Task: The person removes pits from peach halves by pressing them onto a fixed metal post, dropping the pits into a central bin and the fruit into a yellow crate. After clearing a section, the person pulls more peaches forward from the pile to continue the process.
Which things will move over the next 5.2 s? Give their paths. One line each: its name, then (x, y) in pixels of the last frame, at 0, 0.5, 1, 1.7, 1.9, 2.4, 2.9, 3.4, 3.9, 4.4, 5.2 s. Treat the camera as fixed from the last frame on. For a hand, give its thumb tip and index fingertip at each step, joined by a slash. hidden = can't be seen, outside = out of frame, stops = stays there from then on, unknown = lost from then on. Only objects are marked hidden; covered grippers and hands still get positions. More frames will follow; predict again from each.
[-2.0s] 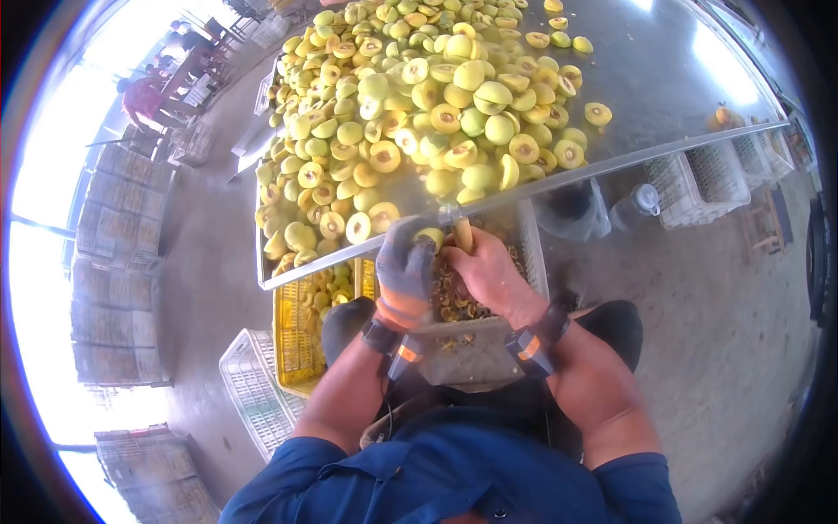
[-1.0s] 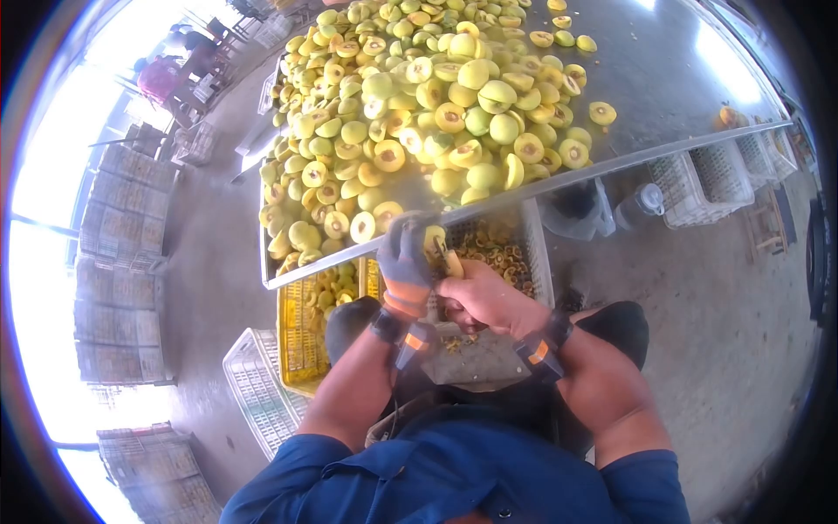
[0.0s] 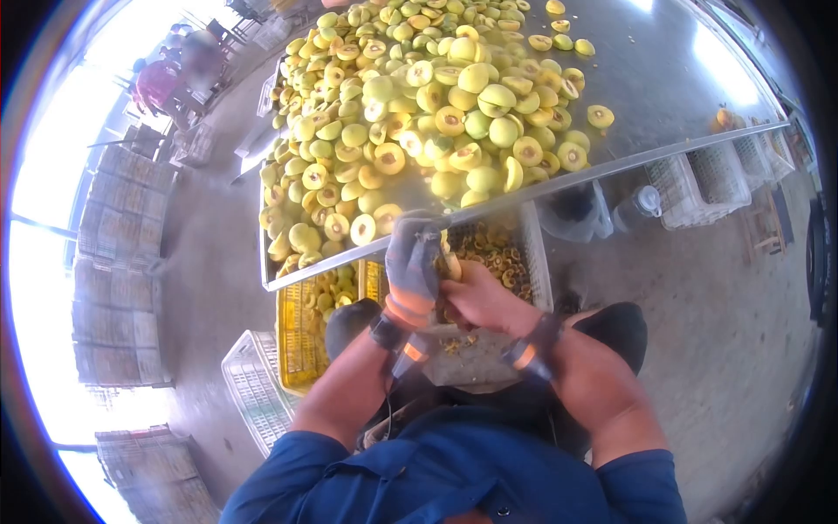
wooden-handled pitting knife: (450, 262) (448, 263) (453, 260) (445, 268) (446, 273) (439, 285) (446, 274) (436, 293) (432, 264) (439, 251) (438, 251)
yellow-green peach half: (439, 242) (438, 241) (444, 242) (438, 243) (441, 246) (441, 262) (373, 247) hidden hidden hidden hidden
yellow-green peach half: (389, 159) (389, 159) (389, 159) (389, 159) (389, 159) (389, 159) (389, 159) (389, 159) (400, 170) (413, 183) (422, 234)
left hand: (432, 232)/(440, 222) (430, 232)/(437, 223) (435, 229)/(445, 223) (432, 234)/(436, 218) (433, 232)/(437, 219) (443, 237)/(446, 229) (373, 235)/(370, 221) (285, 283)/(280, 278) (398, 158)/(379, 141) (421, 185)/(417, 163) (421, 236)/(421, 209)
right hand: (440, 281)/(435, 285) (436, 287)/(437, 298) (435, 284)/(444, 298) (435, 296)/(444, 305) (433, 299)/(446, 310) (428, 307)/(437, 320) (440, 299)/(452, 306) (433, 314)/(447, 316) (426, 278)/(434, 272) (437, 266)/(445, 259) (431, 273)/(428, 274)

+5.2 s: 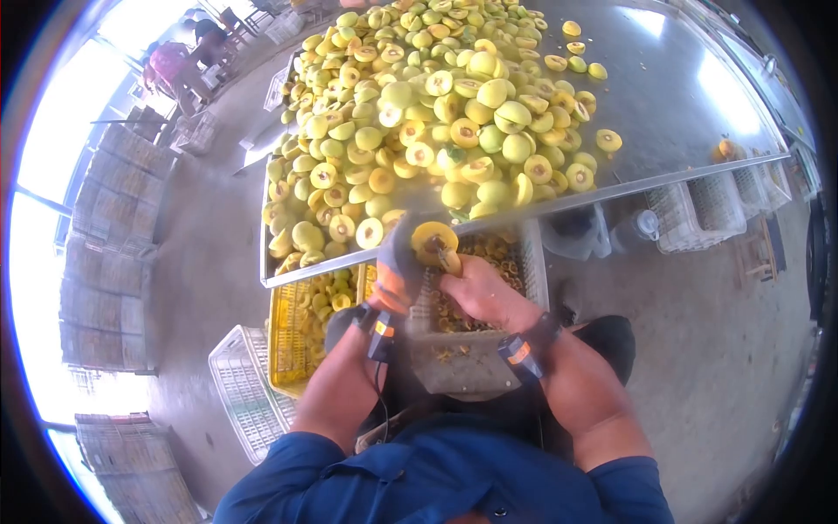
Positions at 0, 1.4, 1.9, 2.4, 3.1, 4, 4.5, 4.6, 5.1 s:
wooden-handled pitting knife: (449, 261) (430, 288) (432, 295) (429, 295) (420, 310) (442, 297) (422, 295) (418, 293) (440, 247)
yellow-green peach half: (433, 242) (428, 266) (438, 269) (439, 270) (422, 279) (333, 269) hidden hidden hidden
yellow-green peach half: (394, 221) (394, 221) (394, 221) (394, 221) (394, 221) (394, 221) (394, 221) (397, 222) (421, 213)
left hand: (432, 244)/(435, 218) (421, 246)/(431, 245) (426, 240)/(442, 250) (433, 242)/(444, 248) (422, 272)/(424, 250) (336, 264)/(318, 247) (340, 245)/(330, 225) (383, 222)/(374, 203) (411, 221)/(404, 202)
right hand: (441, 282)/(436, 282) (428, 314)/(435, 321) (419, 320)/(419, 321) (411, 316)/(417, 319) (410, 337)/(408, 333) (434, 312)/(446, 303) (416, 314)/(427, 304) (414, 311)/(426, 302) (426, 264)/(432, 257)

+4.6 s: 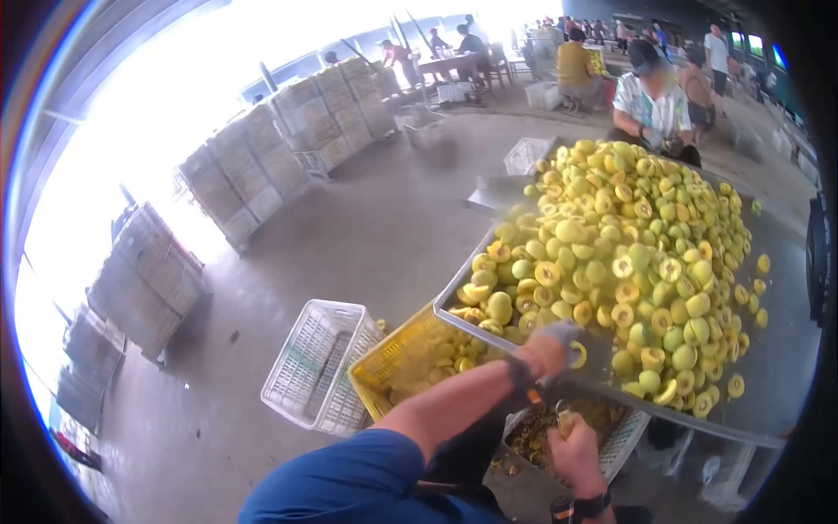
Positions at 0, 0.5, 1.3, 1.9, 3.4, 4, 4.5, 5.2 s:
wooden-handled pitting knife: (564, 421) (604, 401) (620, 396) (603, 399) (587, 404) (579, 426) (570, 426) (583, 445)
yellow-green peach half: (575, 354) (598, 362) (602, 391) (599, 373) (595, 389) (596, 414) (597, 387) hidden
left hand: (571, 349)/(575, 330) (595, 365)/(598, 348) (599, 390)/(608, 363) (605, 362)/(612, 357) (590, 383)/(602, 356) (599, 407)/(614, 391) (596, 370)/(599, 358) (457, 348)/(459, 351)
right hand: (553, 431)/(562, 429) (588, 405)/(593, 403) (603, 396)/(607, 393) (592, 407)/(594, 401) (570, 417)/(569, 421) (561, 439)/(566, 444) (554, 438)/(554, 447) (565, 449)/(566, 456)

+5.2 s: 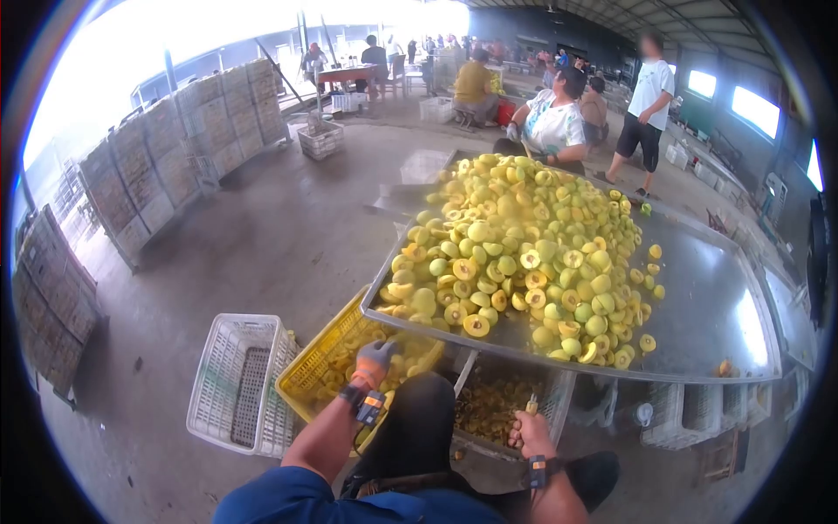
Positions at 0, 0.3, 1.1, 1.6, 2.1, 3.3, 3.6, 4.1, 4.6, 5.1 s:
wooden-handled pitting knife: (532, 406) (523, 408) (545, 363) (542, 360) (543, 365) (538, 358) (531, 363) (542, 383) (532, 391) (542, 389)
yellow-green peach half: hidden hidden hidden hidden (526, 299) (538, 343) (533, 350) (535, 353) (524, 361) (465, 352)
left hand: (392, 343)/(393, 346) (377, 350)/(375, 352) (502, 274)/(501, 258) (547, 277)/(547, 259) (530, 300)/(529, 290) (540, 346)/(549, 331) (540, 352)/(543, 334) (543, 341)/(543, 337) (529, 342)/(530, 341) (466, 331)/(466, 328)
right hand: (517, 414)/(520, 419) (510, 417)/(514, 424) (537, 371)/(541, 370) (536, 370)/(541, 368) (534, 369)/(538, 364) (528, 364)/(528, 370) (519, 372)/(529, 381) (531, 395)/(533, 398) (530, 398)/(534, 396) (541, 398)/(545, 397)

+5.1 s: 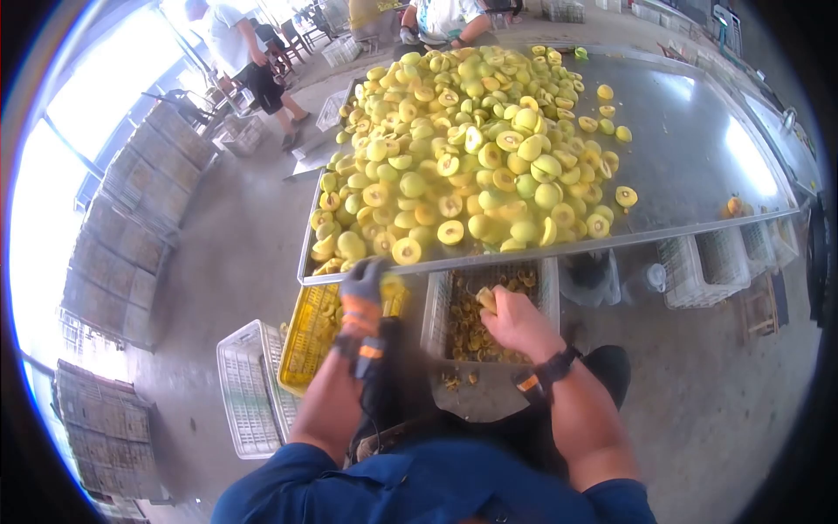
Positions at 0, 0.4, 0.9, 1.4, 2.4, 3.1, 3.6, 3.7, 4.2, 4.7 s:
wooden-handled pitting knife: (487, 299) (477, 297) (486, 279) (507, 250) (479, 257) (471, 268) (467, 275) (468, 271) (459, 287) (460, 307)
yellow-green peach half: (450, 204) (450, 204) (462, 220) (478, 243) (459, 253) (465, 259) (468, 260) (468, 256) (458, 267) (468, 288)
left hand: (380, 264)/(382, 260) (409, 222)/(399, 209) (457, 210)/(451, 201) (462, 240)/(475, 222) (454, 249)/(456, 236) (461, 257)/(457, 240) (458, 257)/(458, 238) (459, 255)/(458, 237) (454, 261)/(452, 242) (467, 260)/(481, 265)
right hand: (488, 311)/(497, 306) (476, 309)/(486, 301) (485, 293)/(497, 289) (486, 269)/(497, 254) (470, 270)/(477, 264) (465, 285)/(464, 280) (458, 285)/(456, 300) (457, 285)/(456, 297) (448, 305)/(450, 306) (451, 327)/(462, 331)

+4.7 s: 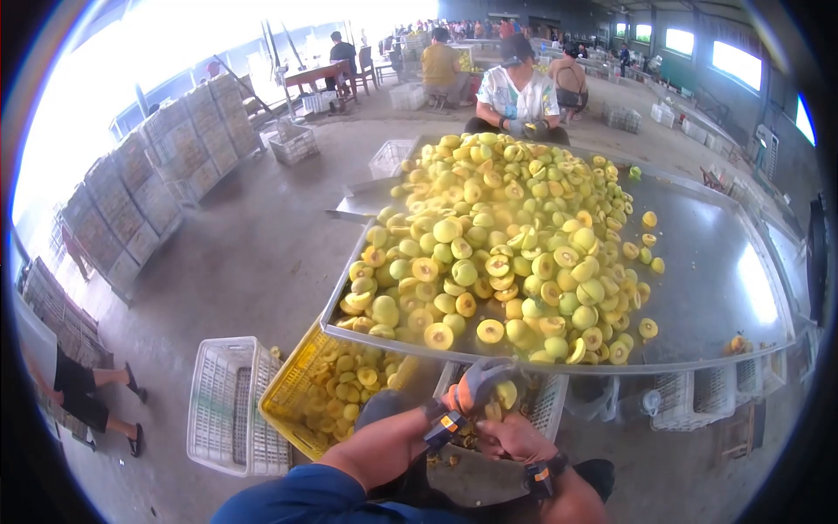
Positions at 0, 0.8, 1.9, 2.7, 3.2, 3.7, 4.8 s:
wooden-handled pitting knife: (494, 410) (495, 421) (503, 407) (550, 370) (527, 377) (539, 369) (520, 375)
yellow-green peach half: (490, 330) (490, 330) (494, 330) (528, 370) (517, 351) stops
left hand: (512, 369)/(521, 374) (358, 340)/(349, 332) (495, 339)/(489, 323) (518, 380)/(523, 358) (511, 357)/(512, 337) (513, 358)/(512, 347) (515, 363)/(510, 350)
right hand: (480, 425)/(489, 431) (487, 436)/(494, 435) (499, 418)/(507, 414) (536, 379)/(531, 374) (517, 388)/(520, 383) (523, 374)/(524, 368) (507, 383)/(501, 382)

